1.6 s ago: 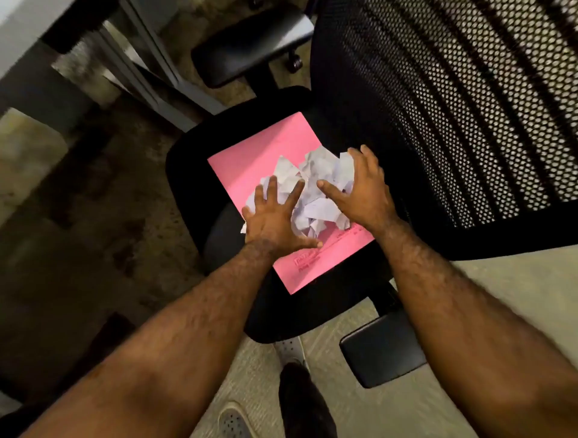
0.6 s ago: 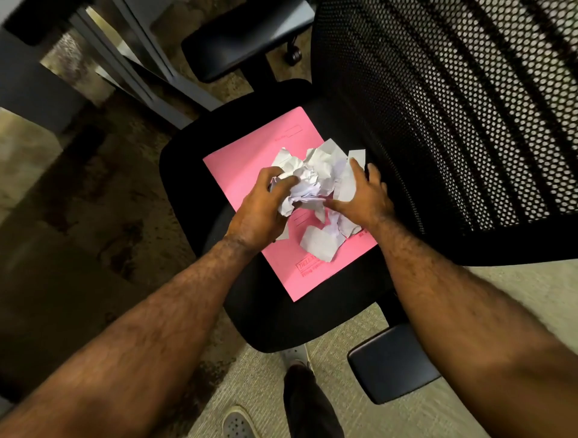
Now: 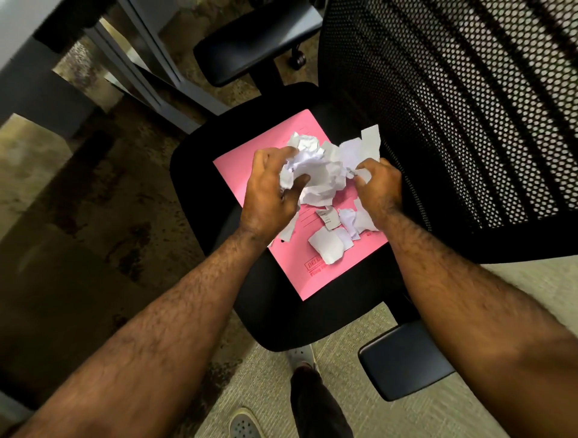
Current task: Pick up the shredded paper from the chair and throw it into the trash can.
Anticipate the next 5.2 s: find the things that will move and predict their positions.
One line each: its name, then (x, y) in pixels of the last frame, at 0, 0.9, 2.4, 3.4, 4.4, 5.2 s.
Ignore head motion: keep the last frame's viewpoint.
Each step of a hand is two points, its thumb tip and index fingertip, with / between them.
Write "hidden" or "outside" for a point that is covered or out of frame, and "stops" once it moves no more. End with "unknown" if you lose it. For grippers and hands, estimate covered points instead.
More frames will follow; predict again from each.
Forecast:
bunch of white paper scraps: (307, 167) (249, 149) outside outside stops
bunch of white paper scraps: (361, 154) (376, 109) outside hidden hidden hidden
left hand: (305, 174)/(293, 151) (236, 163)/(229, 149) outside outside outside (237, 328)/(209, 281)
right hand: (356, 176)/(359, 169) (357, 141)/(361, 135) outside outside outside (253, 311)/(277, 257)

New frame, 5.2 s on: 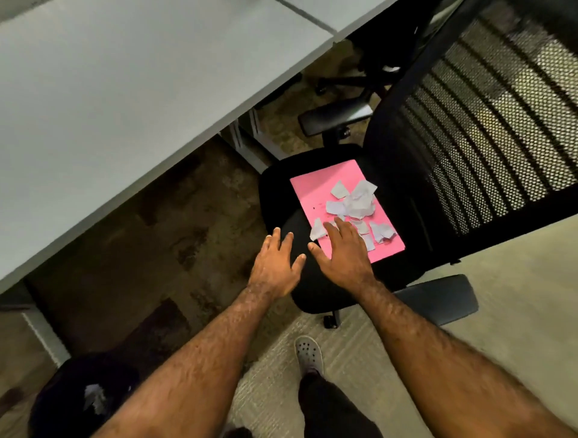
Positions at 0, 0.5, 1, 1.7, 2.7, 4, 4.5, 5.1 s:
small wad of white paper scraps: (321, 228) (321, 228) (331, 227) (340, 206) (317, 211) (49, 428) outside outside
bunch of torn white paper: (358, 204) (358, 204) (358, 204) (351, 209) (367, 213) (97, 359) (82, 395) (80, 406)
left hand: (302, 255)/(288, 232) (327, 245)/(324, 217) (324, 242)/(328, 216) (346, 231)/(345, 189) (313, 209)/(321, 204) (47, 425)/(43, 423) outside outside
right hand: (313, 246)/(328, 224) (349, 249)/(374, 222) (345, 257)/(367, 222) (346, 236)/(360, 193) (358, 216)/(367, 210) (80, 389)/(76, 378) (52, 433)/(56, 416) outside/(50, 424)

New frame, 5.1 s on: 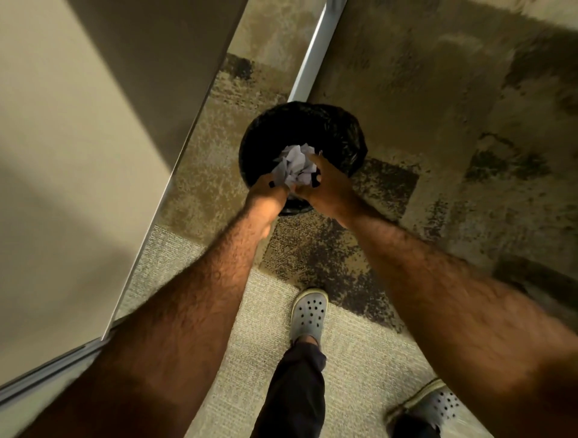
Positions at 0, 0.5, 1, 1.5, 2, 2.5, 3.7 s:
left hand: (285, 191)/(278, 176) (394, 227)/(385, 215) outside outside outside outside outside
right hand: (294, 187)/(310, 158) (429, 228)/(444, 198) outside outside outside outside outside

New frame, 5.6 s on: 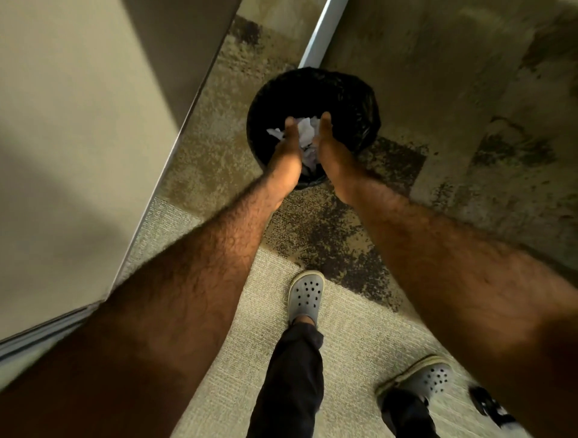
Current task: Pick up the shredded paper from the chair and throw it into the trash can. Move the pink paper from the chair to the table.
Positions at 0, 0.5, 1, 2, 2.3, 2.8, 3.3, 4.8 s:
right hand: (325, 116)/(316, 136) (518, 165)/(460, 204) outside outside outside outside unknown

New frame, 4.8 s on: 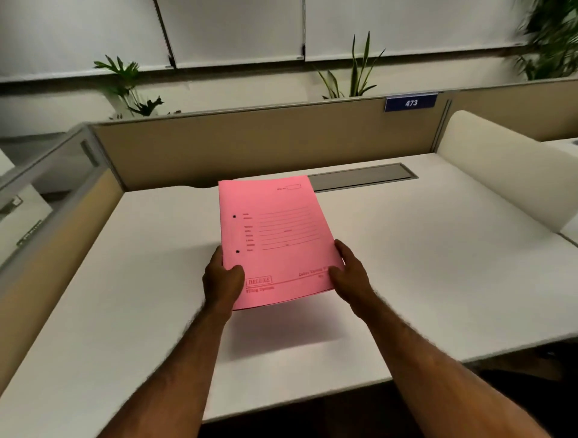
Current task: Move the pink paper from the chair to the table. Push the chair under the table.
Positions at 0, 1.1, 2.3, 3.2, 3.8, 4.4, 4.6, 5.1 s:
pink paper folder: (275, 239) (264, 200) (266, 207) stops
left hand: (236, 266)/(238, 248) (238, 224)/(229, 215) (255, 280)/(241, 266) outside outside unknown
right hand: (332, 266)/(336, 238) (286, 217)/(299, 205) (301, 285)/(315, 255) outside/(469, 436) outside unknown

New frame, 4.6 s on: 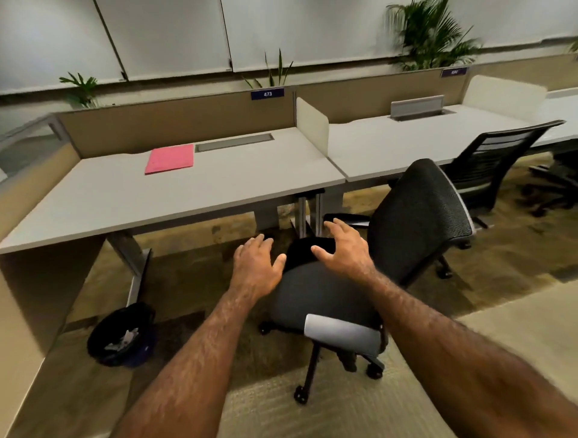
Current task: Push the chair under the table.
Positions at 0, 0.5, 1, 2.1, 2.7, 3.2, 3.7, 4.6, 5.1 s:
black mesh office chair: (375, 271) (375, 271) (356, 273) (330, 296) (324, 307) (310, 321) (271, 332) (223, 310) (217, 279)
left hand: (284, 252)/(270, 232) (378, 222)/(356, 193) (484, 225)/(443, 203) (383, 283)/(377, 265) (316, 297)/(304, 284) (267, 325)/(253, 298) (203, 342)/(197, 323) (143, 266)/(135, 264) (136, 220)/(128, 219)
right hand: (315, 243)/(329, 218) (416, 195)/(426, 176) (457, 185)/(458, 178) (425, 228)/(418, 230) (396, 272)/(403, 260) (346, 295)/(364, 277) (293, 301)/(317, 291) (215, 232)/(236, 235) (196, 195)/(213, 203)

